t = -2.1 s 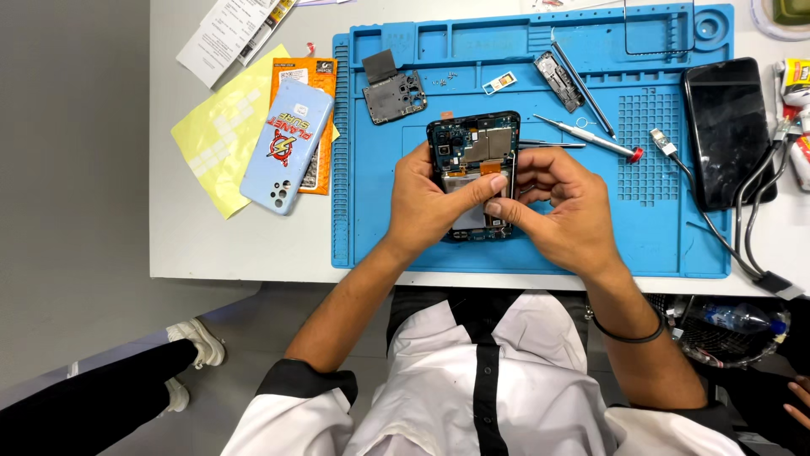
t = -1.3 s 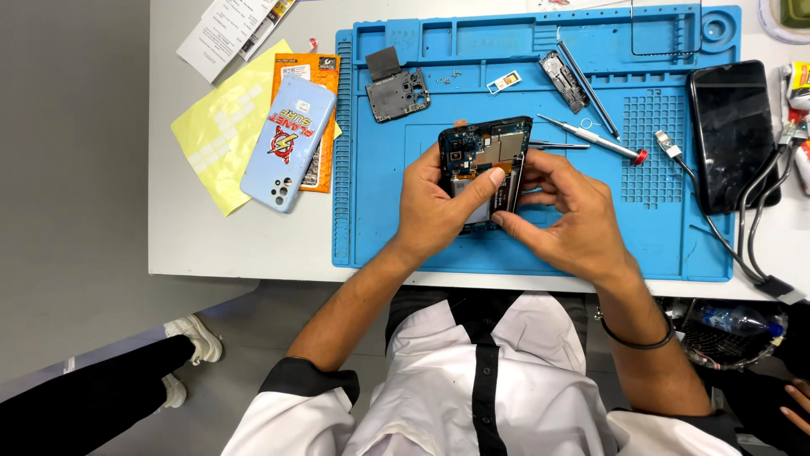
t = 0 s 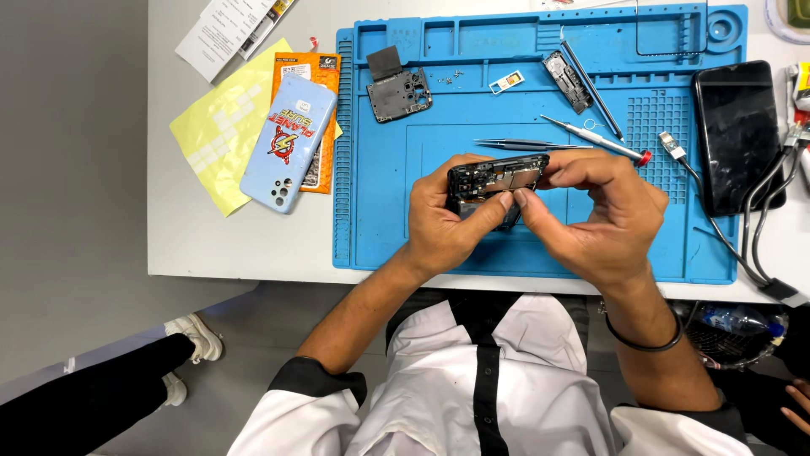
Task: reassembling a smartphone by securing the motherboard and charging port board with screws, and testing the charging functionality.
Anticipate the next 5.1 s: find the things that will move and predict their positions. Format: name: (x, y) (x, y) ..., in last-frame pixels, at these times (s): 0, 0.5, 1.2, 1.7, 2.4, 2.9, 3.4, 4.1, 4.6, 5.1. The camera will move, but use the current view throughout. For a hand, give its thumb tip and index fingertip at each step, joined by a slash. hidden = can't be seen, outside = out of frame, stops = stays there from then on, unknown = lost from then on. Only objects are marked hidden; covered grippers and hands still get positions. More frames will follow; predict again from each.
opened smartphone with exposed internals: (495, 187) (502, 203) (503, 184) (500, 176) (501, 180) (483, 173) (484, 204) (481, 206) (479, 207) (475, 210)
left hand: (506, 194)/(500, 171) (516, 210)/(512, 198) (511, 197)/(511, 164) (514, 188)/(512, 156) (512, 186)/(510, 170) (481, 156)/(475, 129) (416, 153)/(469, 115) (413, 150)/(474, 124) (411, 157)/(472, 127) (401, 160)/(457, 131)
right hand: (517, 190)/(561, 178) (527, 199)/(551, 185) (522, 185)/(554, 160) (510, 178)/(545, 146) (532, 178)/(548, 155) (469, 232)/(502, 165) (490, 266)/(485, 181) (486, 262)/(478, 187) (483, 260)/(481, 183) (476, 281)/(481, 181)

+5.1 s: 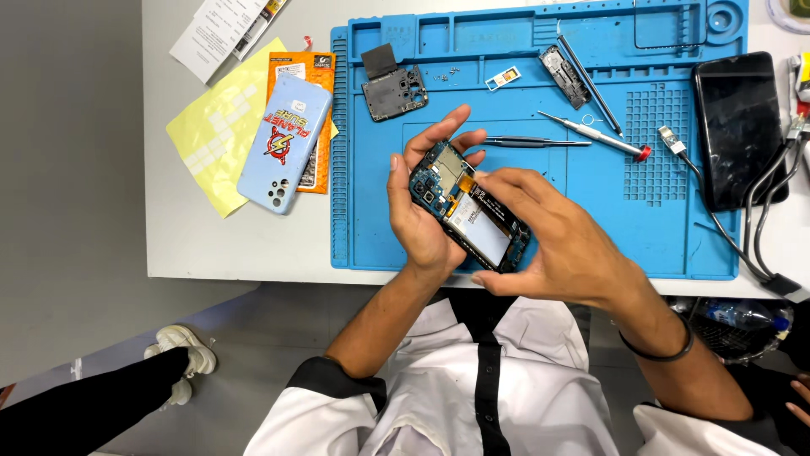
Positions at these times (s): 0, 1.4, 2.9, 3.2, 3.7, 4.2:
opened smartphone with exposed internals: (471, 208) (467, 218) (454, 212) stops
left hand: (395, 158)/(452, 128) (441, 187)/(446, 164) (431, 177)/(438, 165) (429, 174)/(440, 163) (432, 180)/(443, 158) (430, 180)/(443, 157)
right hand: (474, 279)/(477, 178) (497, 274)/(474, 203) (460, 249)/(443, 187) (460, 246)/(441, 191) (467, 243)/(443, 208) (465, 243)/(442, 209)

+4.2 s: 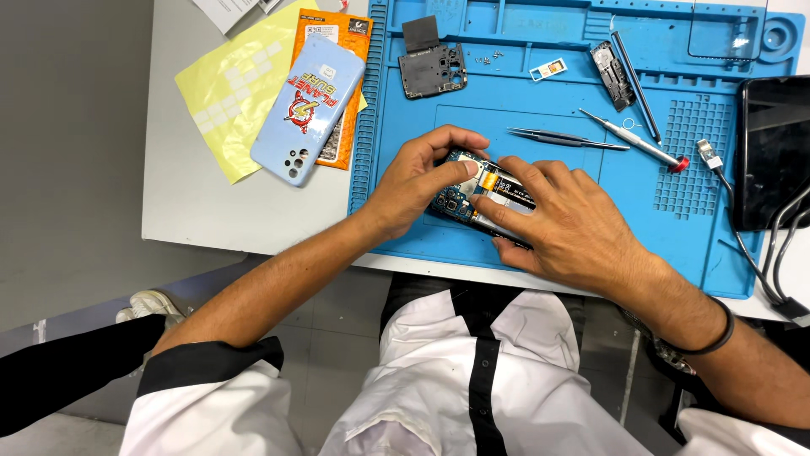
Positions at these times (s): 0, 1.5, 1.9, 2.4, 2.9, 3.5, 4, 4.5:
opened smartphone with exposed internals: (491, 199) (510, 182) (505, 182) (506, 187) (527, 187) (533, 198) (546, 199) (536, 193)
narrow black speaker cover: (614, 75) (614, 75) (614, 75) (614, 75) (614, 75) (614, 75) (611, 63) (662, 97)
left hand: (473, 168)/(488, 146) (461, 175)/(485, 113) (458, 176)/(483, 114) (463, 173)/(488, 122) (476, 173)/(491, 124) (494, 217)/(515, 146) (501, 227)/(538, 153) (490, 222)/(525, 148)
right hand: (497, 238)/(480, 200) (508, 233)/(492, 178) (503, 231)/(491, 178) (503, 227)/(493, 182) (525, 230)/(525, 162) (535, 241)/(532, 168) (591, 77)/(608, 31) (673, 103)/(720, 30)

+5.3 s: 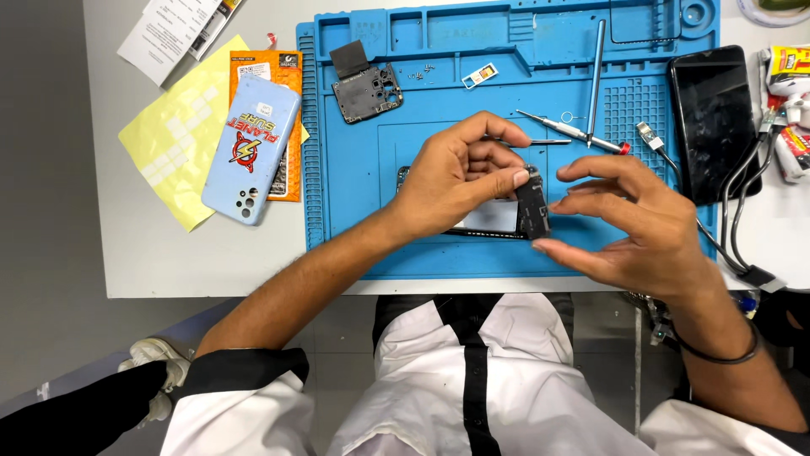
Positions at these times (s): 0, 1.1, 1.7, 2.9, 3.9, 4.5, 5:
opened smartphone with exposed internals: (468, 205) (471, 197) (471, 198) (473, 198) (455, 201) (443, 200) (439, 204)
narrow black speaker cover: (532, 203) (556, 197) (540, 197) (540, 200) (519, 210) (507, 205) (507, 209)
left hand: (526, 178)/(525, 148) (516, 258)/(525, 205) (515, 261)/(520, 199) (506, 223)/(525, 215) (500, 244)/(518, 207) (499, 246)/(506, 199) (499, 243)/(491, 215)
right hand: (535, 242)/(555, 209) (552, 237)/(562, 190) (534, 238)/(543, 192) (565, 216)/(572, 169) (580, 101)/(603, 86) (609, 153)/(609, 133) (514, 205)/(516, 179)

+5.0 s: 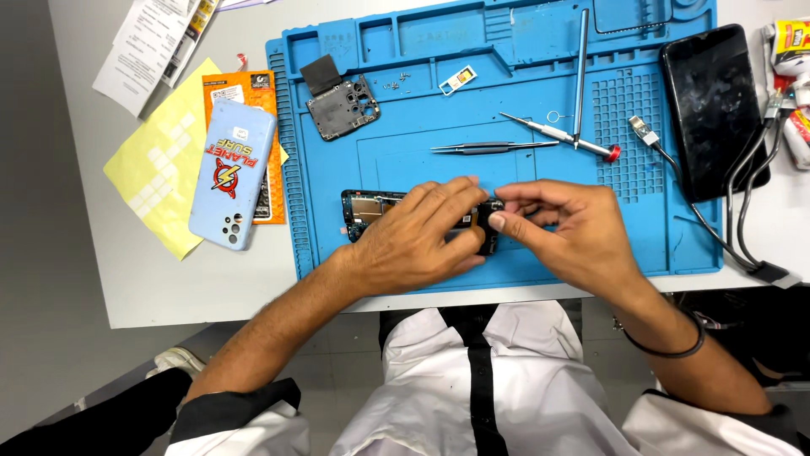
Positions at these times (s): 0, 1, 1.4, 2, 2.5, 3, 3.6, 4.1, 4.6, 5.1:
narrow black speaker cover: (489, 225) (486, 231) (484, 220) (487, 228) (488, 235) (490, 242) (506, 224) (499, 220) (490, 210) (494, 210)
silver screwdriver with red cap: (564, 137) (564, 137) (564, 137) (564, 137) (564, 137) (564, 137) (567, 134) (527, 73) (431, 31) (426, 30)
left hand: (485, 259)/(474, 232) (481, 212)/(486, 203) (481, 210)/(486, 190) (474, 267)/(482, 213) (473, 258)/(483, 247) (481, 273)/(488, 256) (501, 255)/(499, 252) (488, 254)/(494, 249) (481, 250)/(489, 245) (479, 252)/(490, 243)
right hand: (498, 219)/(499, 192) (495, 244)/(507, 188) (487, 237)/(485, 230) (505, 241)/(486, 243) (494, 243)/(492, 243) (494, 251)/(491, 256) (592, 157)/(580, 127) (511, 62)/(525, 26) (401, 47)/outside (398, 43)/outside

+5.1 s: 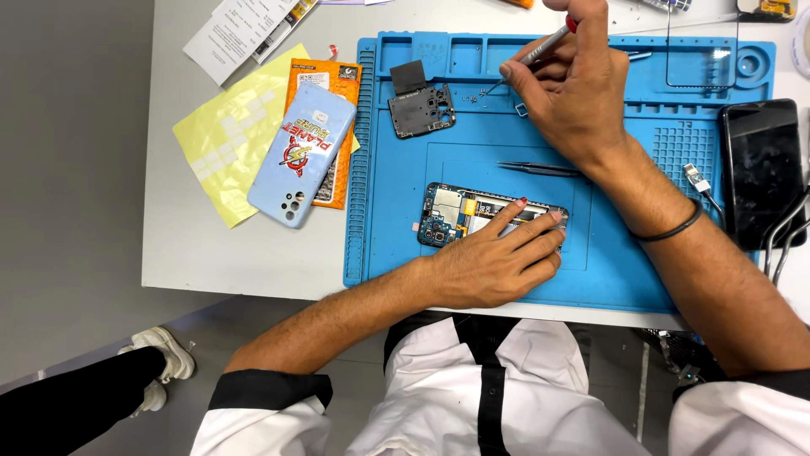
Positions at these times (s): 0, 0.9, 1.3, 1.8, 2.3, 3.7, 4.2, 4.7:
silver screwdriver with red cap: (537, 52) (667, 192) (644, 207) (639, 206) (610, 227) (599, 223) (583, 226) (576, 93)
left hand: (541, 263)/(550, 256) (554, 282)/(562, 253) (549, 279)/(558, 255) (550, 280)/(558, 254) (549, 278)/(557, 253) (551, 272)/(572, 236) (553, 272)/(563, 240) (550, 274)/(558, 242)
right hand: (502, 60)/(547, 5) (616, 194)/(704, 143) (595, 211)/(666, 160) (593, 211)/(658, 160) (582, 233)/(606, 212) (578, 243)/(610, 211) (589, 245)/(604, 228) (530, 100)/(591, 80)

